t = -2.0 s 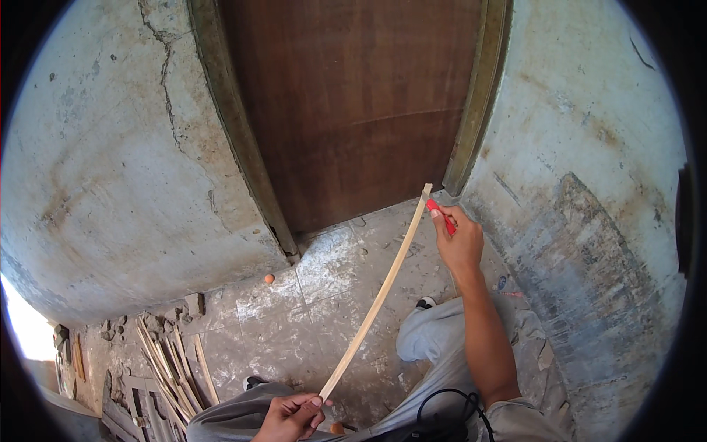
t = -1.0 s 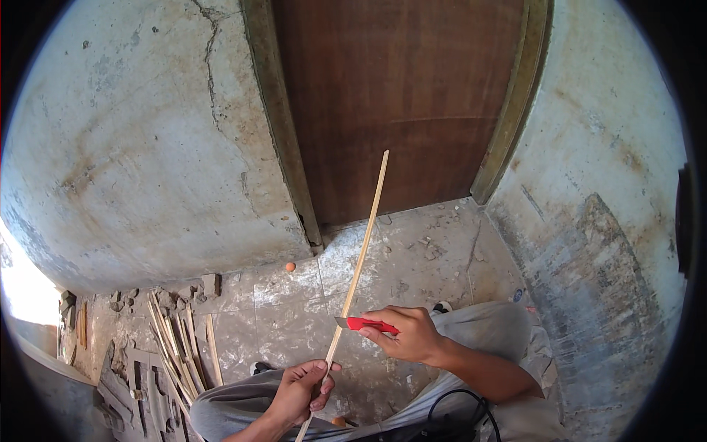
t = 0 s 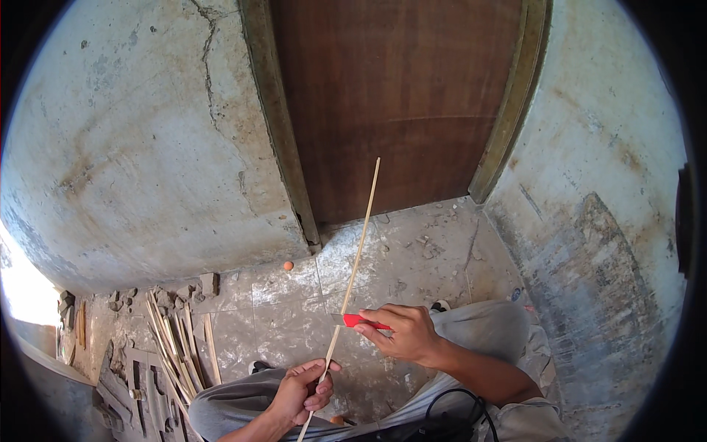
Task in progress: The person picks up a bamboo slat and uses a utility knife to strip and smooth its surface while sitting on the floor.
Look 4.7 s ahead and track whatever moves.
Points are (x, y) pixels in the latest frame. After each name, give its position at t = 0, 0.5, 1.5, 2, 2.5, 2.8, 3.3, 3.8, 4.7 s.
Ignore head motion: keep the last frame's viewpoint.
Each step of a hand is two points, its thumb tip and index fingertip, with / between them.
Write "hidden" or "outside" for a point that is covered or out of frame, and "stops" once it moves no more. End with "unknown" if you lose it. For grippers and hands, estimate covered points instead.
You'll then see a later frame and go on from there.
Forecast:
long bamboo slat: (349, 291) (359, 290) (375, 291) (376, 291) (391, 296) (401, 296) (366, 295) (368, 288) (347, 289)
red utility knife: (365, 323) (380, 301) (409, 262) (413, 251) (440, 229) (469, 218) (435, 245) (428, 249) (357, 337)
left hand: (320, 365)/(337, 369) (325, 370)/(341, 376) (326, 378)/(342, 385) (325, 380)/(340, 388) (330, 390)/(345, 399) (332, 390)/(347, 398) (324, 373)/(335, 380) (327, 372)/(341, 372) (324, 364)/(334, 353)
right hand: (361, 329)/(366, 315) (375, 306)/(381, 293) (404, 263)/(411, 254) (408, 251)/(414, 244) (435, 226)/(441, 224) (464, 219)/(470, 218) (432, 251)/(440, 241) (426, 253)/(427, 248) (353, 345)/(354, 329)

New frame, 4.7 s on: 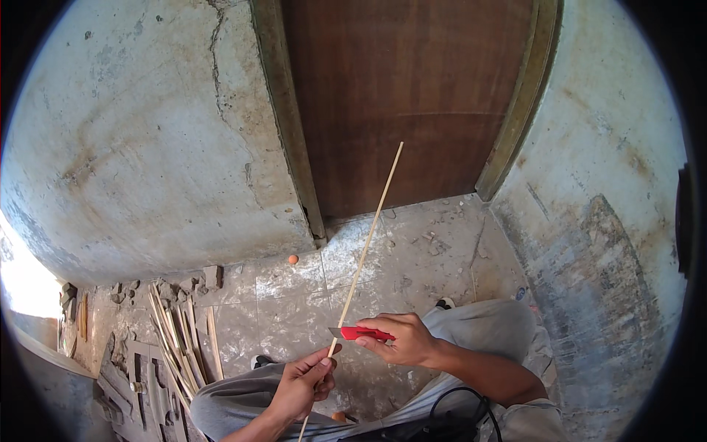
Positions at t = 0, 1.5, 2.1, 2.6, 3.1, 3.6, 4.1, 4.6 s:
red utility knife: (363, 334) (383, 293) (366, 332) (367, 331) (365, 332) stops
left hand: (329, 361)/(339, 349) (331, 369)/(347, 367) (332, 363)/(349, 361) (335, 362)/(352, 357) (335, 364)/(352, 359) (332, 361)/(348, 372) (333, 360)/(349, 356) (331, 362)/(348, 357)
right hand: (360, 342)/(361, 325) (375, 303)/(379, 289) (363, 338)/(365, 323) stops

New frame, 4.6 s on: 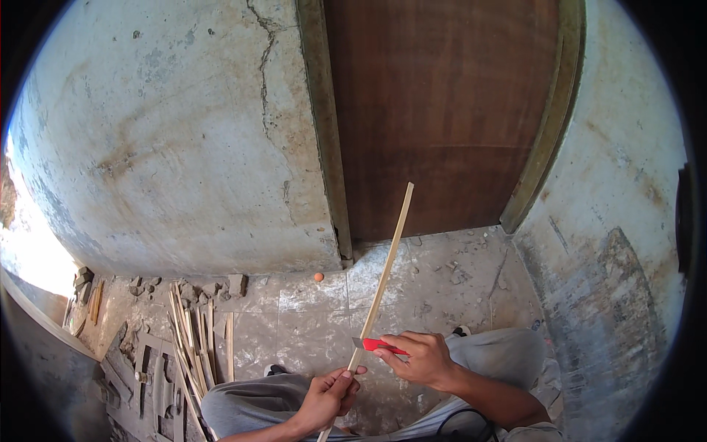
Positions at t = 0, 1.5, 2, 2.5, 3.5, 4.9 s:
long bamboo slat: (376, 304) (375, 305) (393, 313) (394, 314) (379, 307) (373, 303)
red utility knife: (382, 347) (382, 346) (419, 300) (425, 282) (414, 306) (383, 343)
left hand: (349, 373)/(365, 371) (349, 376)/(365, 374) (356, 385)/(370, 386) (355, 387)/(369, 390) (349, 377)/(365, 375) (345, 368)/(359, 364)
right hand: (380, 353)/(384, 339) (381, 351)/(385, 337) (414, 303)/(421, 294) (423, 283)/(429, 277) (414, 307)/(414, 299) (381, 349)/(385, 335)

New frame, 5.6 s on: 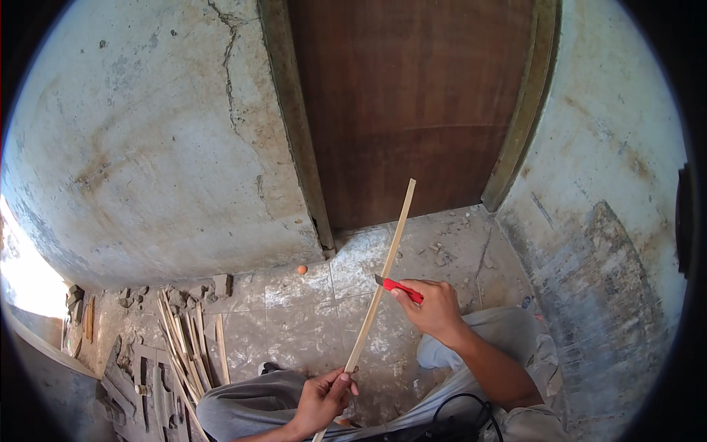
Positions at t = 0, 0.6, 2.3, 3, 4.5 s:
red utility knife: (401, 290) (380, 326) (379, 312) (426, 289) (406, 310)
right hand: (397, 294)/(401, 283) (376, 332)/(380, 320) (377, 316)/(380, 305) (428, 265)/(413, 277) (383, 307)/(378, 311)

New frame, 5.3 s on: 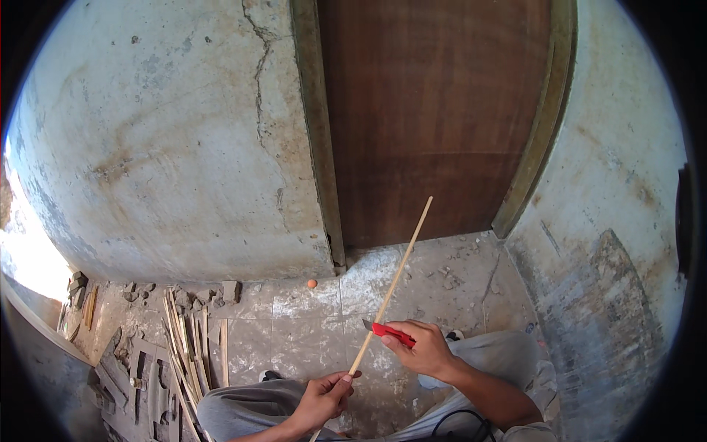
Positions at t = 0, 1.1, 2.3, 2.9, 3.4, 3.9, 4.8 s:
red utility knife: (392, 335) (393, 333) (384, 343) (383, 339) (391, 330) (391, 327) (432, 292)
left hand: (349, 378)/(359, 376) (352, 379)/(363, 377) (347, 377)/(362, 380) (345, 376)/(361, 382) (345, 377)/(360, 386) (345, 378)/(360, 387) (351, 384)/(365, 390)
right hand: (385, 340)/(389, 327) (386, 339)/(389, 326) (381, 350)/(386, 338) (381, 346)/(388, 334) (386, 337)/(393, 324) (388, 333)/(395, 322) (426, 296)/(433, 290)

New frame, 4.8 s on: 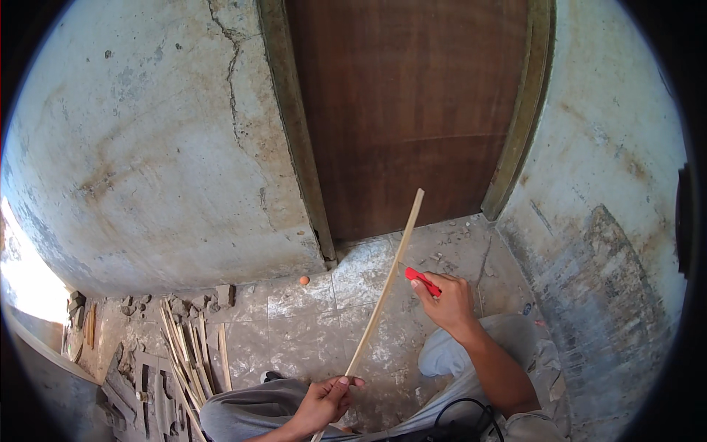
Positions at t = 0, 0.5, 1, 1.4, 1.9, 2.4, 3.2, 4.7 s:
long bamboo slat: (380, 306) (370, 304) (374, 307) (369, 309) (367, 309) (365, 312) (386, 317) (369, 298)
red utility knife: (422, 281) (385, 324) (394, 312) (390, 309) (388, 308) (387, 305) (424, 268) (404, 295)
right hand: (416, 285)/(422, 278) (382, 331)/(388, 320) (390, 318)/(397, 308) (387, 315)/(395, 306) (387, 314)/(394, 305) (385, 312)/(393, 302) (414, 275)/(422, 275) (400, 298)/(400, 287)

